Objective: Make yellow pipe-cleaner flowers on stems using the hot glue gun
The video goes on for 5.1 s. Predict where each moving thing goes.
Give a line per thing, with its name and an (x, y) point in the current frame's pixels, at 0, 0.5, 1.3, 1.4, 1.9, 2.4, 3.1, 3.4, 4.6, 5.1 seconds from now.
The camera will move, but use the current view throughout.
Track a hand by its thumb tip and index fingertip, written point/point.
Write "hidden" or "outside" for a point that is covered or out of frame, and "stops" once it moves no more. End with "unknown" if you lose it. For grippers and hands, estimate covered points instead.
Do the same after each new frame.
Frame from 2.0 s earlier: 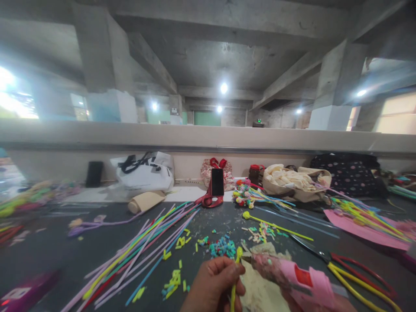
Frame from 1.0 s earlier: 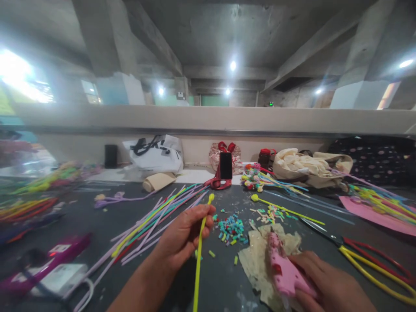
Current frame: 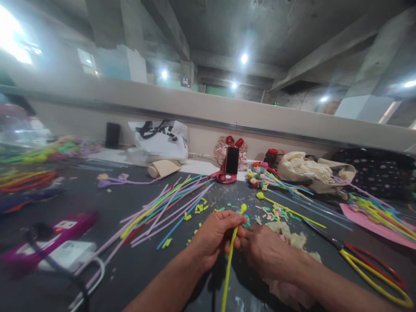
yellow pipe-cleaner flower on stem: (229, 260) (245, 251) (278, 258) (278, 258) (278, 262) (275, 259) (278, 258) (278, 260) (290, 261) (293, 266)
pink hot glue gun: (296, 270) (305, 276) stops
short yellow pipe-cleaner piece: (265, 248) (283, 242) (283, 237) (282, 239) (288, 247) (290, 246) (292, 243) (288, 246) (311, 255) (304, 262)
left hand: (244, 217)/(247, 224) (255, 224)/(257, 231) (286, 235)/(283, 248) (287, 238)/(283, 250) (291, 245)/(282, 256) (285, 239)/(279, 256) (289, 241)/(285, 253) (290, 242)/(286, 263) (293, 268)/(292, 286) (287, 269)/(290, 290)
right hand: (251, 251)/(241, 252) (282, 245)/(277, 239) (287, 238)/(283, 241) (283, 239)/(281, 241) (291, 248)/(284, 252) (293, 242)/(287, 240) (296, 244)/(297, 253) (292, 248)/(294, 256) (316, 256)/(316, 266) (312, 263)/(307, 272)

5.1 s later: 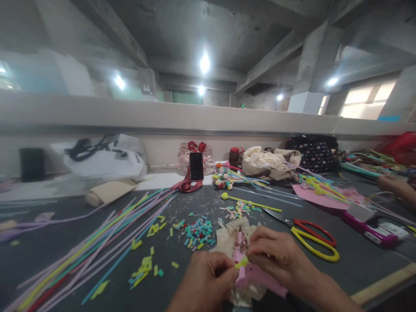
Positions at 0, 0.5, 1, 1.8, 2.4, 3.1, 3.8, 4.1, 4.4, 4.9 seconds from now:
left hand: (234, 272)/(236, 293) (236, 271)/(235, 295) (233, 271)/(235, 293) (237, 272)/(242, 293) (235, 272)/(241, 292) (239, 268)/(241, 285) (245, 274)/(242, 288) (244, 271)/(240, 284) (244, 270)/(241, 287) (243, 264)/(235, 289)
right hand: (252, 258)/(249, 268) (251, 260)/(250, 269) (251, 257)/(249, 266) (248, 282)/(235, 251) (246, 274)/(234, 253) (251, 275)/(236, 243) (247, 266)/(240, 260) (248, 264)/(240, 259) (248, 265)/(240, 262) (248, 278)/(236, 247)

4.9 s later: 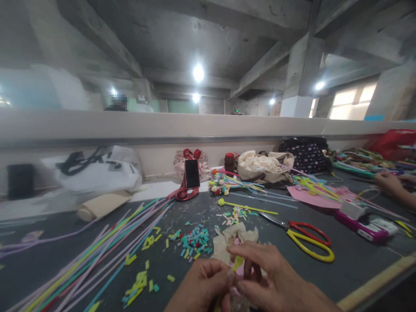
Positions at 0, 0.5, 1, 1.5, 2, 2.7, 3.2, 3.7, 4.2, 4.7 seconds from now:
yellow pipe-cleaner flower on stem: (234, 270) (223, 269) (214, 272) (219, 281) (191, 290) (208, 301) (213, 287) (204, 281) (207, 287) (207, 293)
pink hot glue gun: (240, 273) (240, 273) (240, 273) (240, 273) (240, 273) (243, 269) (273, 214) (269, 221) (263, 224) (260, 243)
left hand: (238, 271)/(232, 298) (228, 259)/(232, 279) (222, 251)/(228, 257) (224, 257)/(231, 265) (205, 243)/(211, 248) (226, 270)/(228, 280) (225, 271)/(226, 282) (213, 242)/(217, 251) (210, 240)/(217, 246) (211, 240)/(212, 249)
right hand: (244, 286)/(231, 254) (247, 251)/(250, 260) (244, 257)/(242, 266) (241, 261)/(249, 278) (249, 257)/(253, 270) (264, 280)/(257, 272) (275, 221)/(271, 220) (271, 235)/(263, 240) (266, 240)/(256, 247) (263, 256)/(255, 265)

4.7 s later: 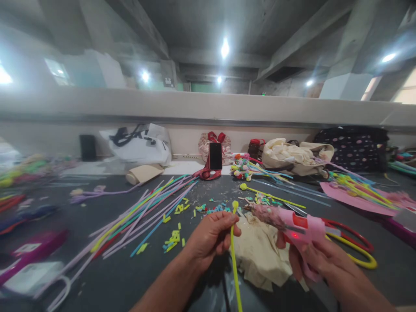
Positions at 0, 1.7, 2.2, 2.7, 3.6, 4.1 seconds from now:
yellow pipe-cleaner flower on stem: (234, 260) (232, 247) (233, 247) (196, 252) (162, 265) (196, 258)
pink hot glue gun: (299, 230) hidden hidden (275, 255) (267, 260) (267, 260)
left hand: (238, 217)/(238, 225) (240, 216)/(240, 225) (242, 218)/(241, 226) (205, 204)/(208, 207) (186, 201)/(191, 203) (211, 215)/(213, 221)

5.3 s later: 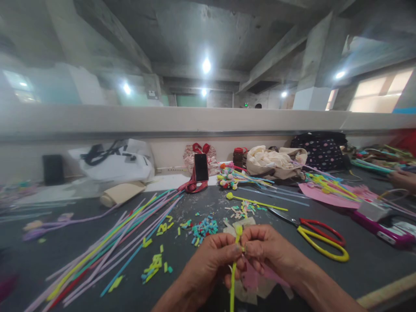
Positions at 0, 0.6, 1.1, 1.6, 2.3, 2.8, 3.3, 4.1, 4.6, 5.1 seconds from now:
yellow pipe-cleaner flower on stem: (233, 273) (228, 268) (219, 278) (222, 280) (221, 284) (221, 286) (221, 271) (223, 271) (227, 277) (226, 277)
short yellow pipe-cleaner piece: (243, 250) (240, 240) (256, 238) (253, 245) (251, 253) hidden hidden hidden hidden hidden
left hand: (242, 247)/(240, 257) (239, 244)/(236, 255) (240, 255)/(245, 268) (239, 262)/(245, 272) (240, 267)/(245, 276) (241, 269)/(246, 277) (238, 254)/(239, 265) (244, 252)/(239, 269) (248, 269)/(243, 281) (242, 260)/(246, 275)
right hand: (243, 249)/(243, 252) (246, 246)/(245, 254) (261, 234)/(263, 244) (259, 243)/(260, 253) (255, 251)/(257, 262) (256, 253)/(253, 261) (257, 257)/(243, 234) (256, 258)/(243, 240) (254, 270)/(247, 256) (253, 267)/(246, 254)

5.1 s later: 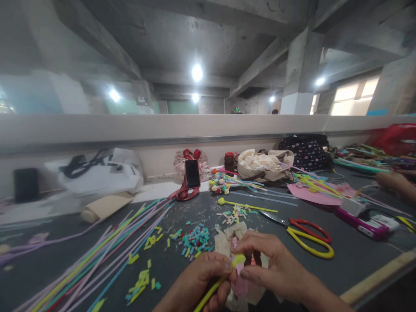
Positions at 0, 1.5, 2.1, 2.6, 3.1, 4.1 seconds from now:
yellow pipe-cleaner flower on stem: (214, 288) (221, 264) (223, 262) (224, 266) (225, 271) (169, 279)
left hand: (232, 268)/(235, 283) (225, 244)/(232, 243) (218, 239)/(227, 244) (221, 241)/(226, 248) (228, 246)/(229, 253) (174, 219)/(172, 222)
right hand: (241, 274)/(235, 261) (228, 266)/(224, 271) (220, 258)/(220, 276) (221, 263)/(219, 281) (219, 260)/(224, 283) outside

